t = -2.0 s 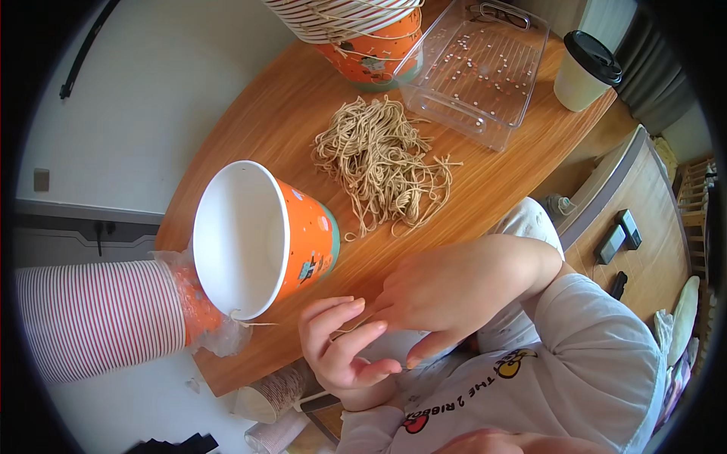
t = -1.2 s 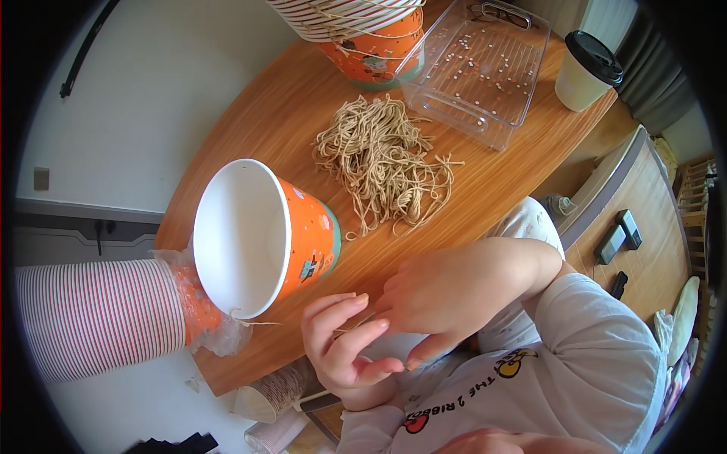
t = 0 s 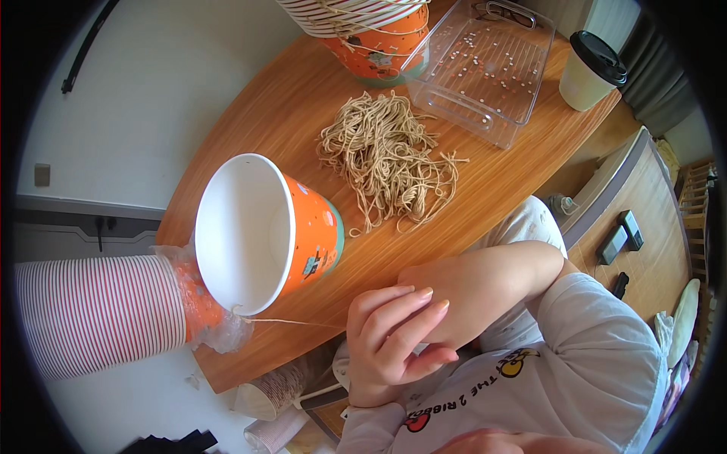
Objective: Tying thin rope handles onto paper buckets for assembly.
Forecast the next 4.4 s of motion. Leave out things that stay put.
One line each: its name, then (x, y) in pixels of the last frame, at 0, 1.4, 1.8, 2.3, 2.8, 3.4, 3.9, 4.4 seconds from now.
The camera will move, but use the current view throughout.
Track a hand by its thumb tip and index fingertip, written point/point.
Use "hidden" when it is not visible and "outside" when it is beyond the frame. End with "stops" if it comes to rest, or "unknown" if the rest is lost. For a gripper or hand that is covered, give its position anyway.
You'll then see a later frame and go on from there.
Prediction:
left hand: (468, 359)/(436, 304) (389, 369)/(396, 336) (457, 392)/(439, 310) (386, 395)/(407, 351) (400, 354)/(342, 275) (376, 334)/(408, 317) (371, 286)/(388, 285) (396, 366)/(323, 354)
right hand: (426, 346)/(428, 331) (387, 424)/(381, 392) (390, 411)/(402, 375) (410, 362)/(422, 335) (380, 370)/(385, 356) (376, 382)/(395, 372) (353, 278)/(404, 325) (438, 271)/(413, 255)

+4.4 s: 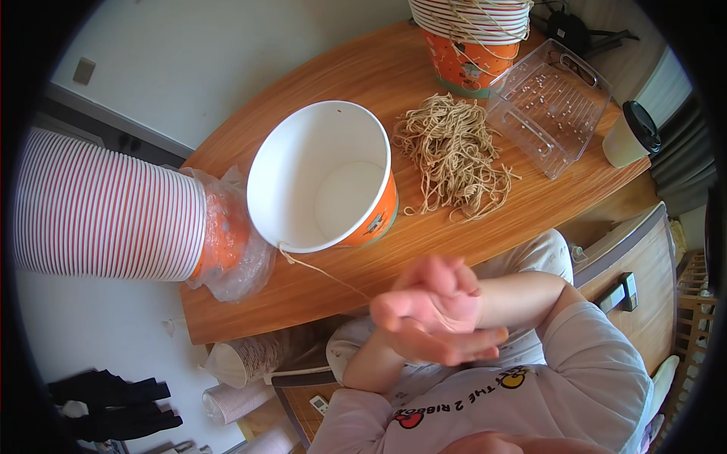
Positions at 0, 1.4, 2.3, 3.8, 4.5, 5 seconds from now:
left hand: (430, 341)/(375, 309) (440, 360)/(445, 319) (428, 350)/(420, 276) (390, 326)/(419, 300) (460, 375)/(476, 338) (438, 333)/(433, 302)
right hand: (470, 270)/(459, 245) (473, 306)/(442, 295) (400, 351)/(363, 335) (387, 330)/(378, 310) (495, 324)/(475, 347) (381, 346)/(388, 345)

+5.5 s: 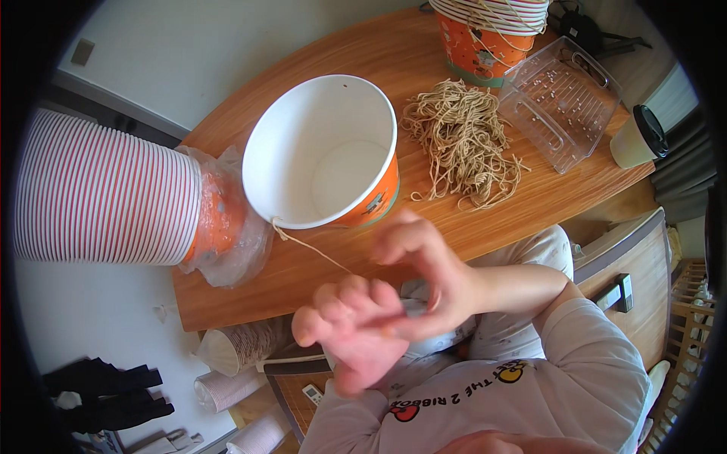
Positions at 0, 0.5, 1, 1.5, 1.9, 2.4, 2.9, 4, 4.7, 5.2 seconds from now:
orange paper bucket with white interior: (323, 153) (323, 153) (323, 153) (323, 154) (328, 171) (393, 283) (360, 255) (386, 144) (389, 146) (384, 150)
thin tan rope piece: (321, 254) (321, 254) (321, 254) (328, 265) (334, 323) (427, 351) (403, 229) (415, 167) (413, 185) (369, 181)
left hand: (347, 385)/(308, 331) (379, 325)/(372, 305) (371, 322)/(290, 323) (356, 231)/(285, 191) (383, 232)/(330, 186) (366, 238)/(326, 205) (244, 259)/(231, 235) (397, 308)/(432, 235) (240, 310)/(275, 332) (248, 291)/(294, 320)
right hand: (386, 325)/(379, 272) (378, 316)/(362, 295) (376, 290)/(385, 267) (362, 304)/(366, 281) (383, 368)/(374, 365) (526, 307)/(532, 275) (511, 291)/(512, 285) (444, 273)/(444, 261) (450, 274)/(455, 263) (488, 401)/(472, 376)

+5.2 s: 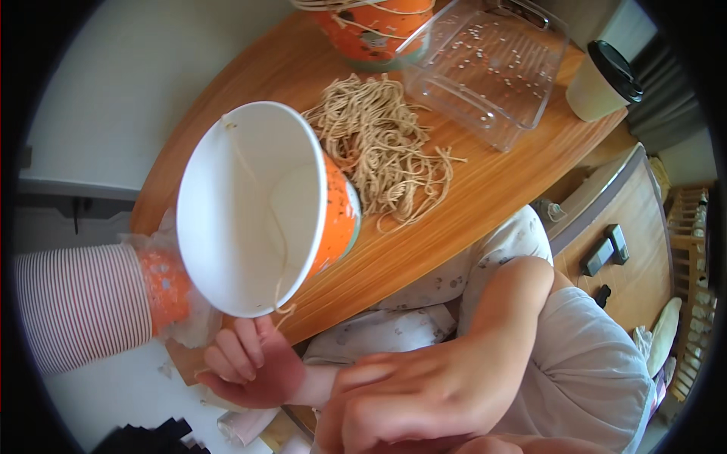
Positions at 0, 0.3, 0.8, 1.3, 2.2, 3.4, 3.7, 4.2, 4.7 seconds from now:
orange paper bucket with white interior: (267, 209) (267, 209) (267, 209) (267, 209) (262, 212) (282, 227) (290, 230) (277, 236) (271, 228)
thin tan rope piece: (277, 227) (284, 227) (286, 239) (289, 232) (288, 232) (305, 239) (315, 237) (296, 245) (317, 230)
left hand: (194, 371)/(240, 385) (198, 377)/(246, 387) (321, 346)/(352, 351) (335, 329)/(356, 320) (301, 304)/(298, 314) (324, 316)/(317, 318) (339, 321)/(324, 325) (346, 329)/(325, 331) (332, 321)/(315, 328)
right hand: outside/(376, 448) outside (349, 354)/(312, 350) (339, 342)/(328, 330) (328, 299)/(295, 308) (334, 332)/(301, 338) (341, 337)/(305, 346) (343, 340)/(310, 343) (339, 334)/(319, 338)

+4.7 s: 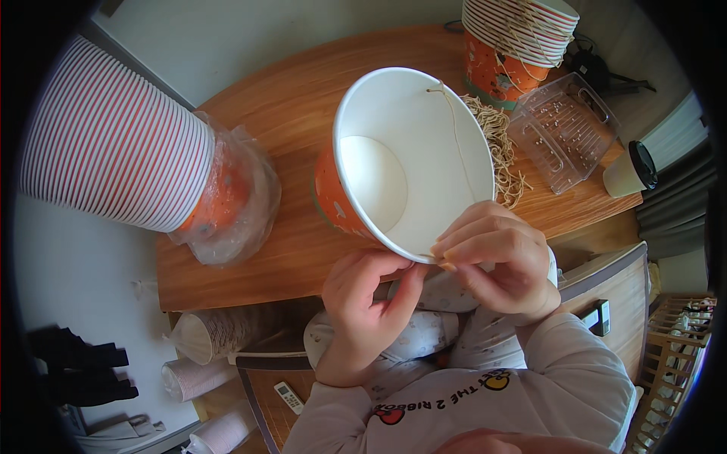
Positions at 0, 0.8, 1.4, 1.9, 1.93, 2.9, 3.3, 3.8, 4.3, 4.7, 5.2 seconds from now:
orange paper bucket with white interior: (407, 166) (376, 156) (366, 144) (362, 143) (362, 143) (368, 146) (369, 146) (370, 150) (374, 161) stops
thin tan rope piece: (466, 176) (453, 160) (428, 159) (425, 161) (425, 161) (431, 161) (433, 161) (435, 167) (442, 175) stops
left hand: (419, 264)/(408, 262) (393, 258)/(406, 245) (390, 247)/(384, 238) (385, 241)/(378, 232) (385, 241)/(378, 231) (401, 250)/(390, 242) (402, 255)/(393, 242) (400, 251)/(396, 248) (402, 265)/(404, 264) (395, 268)/(382, 264) (383, 270)/(384, 264)
right hand: (445, 265)/(449, 252) (431, 276)/(432, 268) (414, 259)/(415, 231) (419, 266)/(421, 249) (419, 267)/(422, 250) (422, 247)/(436, 231) (415, 266)/(435, 240) (418, 262)/(447, 245) (420, 282)/(445, 270) (420, 281)/(441, 270) (409, 287)/(419, 277)

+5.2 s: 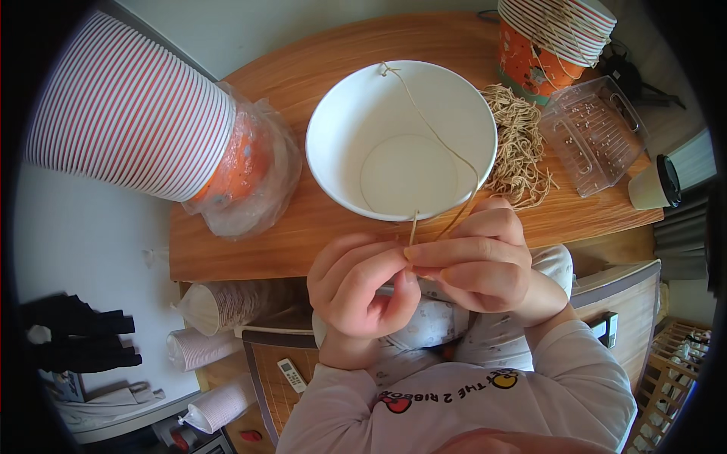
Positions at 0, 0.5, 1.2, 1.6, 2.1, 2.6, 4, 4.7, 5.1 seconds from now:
left hand: (402, 255)/(403, 249) (417, 258)/(409, 254) (410, 250)/(410, 248) (410, 248)/(407, 245) (414, 241)/(413, 240) stops
right hand: (427, 276)/(438, 267) (429, 265)/(470, 265) (437, 252)/(491, 260) (430, 254)/(486, 256) (436, 242)/(491, 246) (441, 246)/(487, 233) (444, 238)/(490, 246) (432, 246)/(483, 247) (435, 244)/(484, 247)

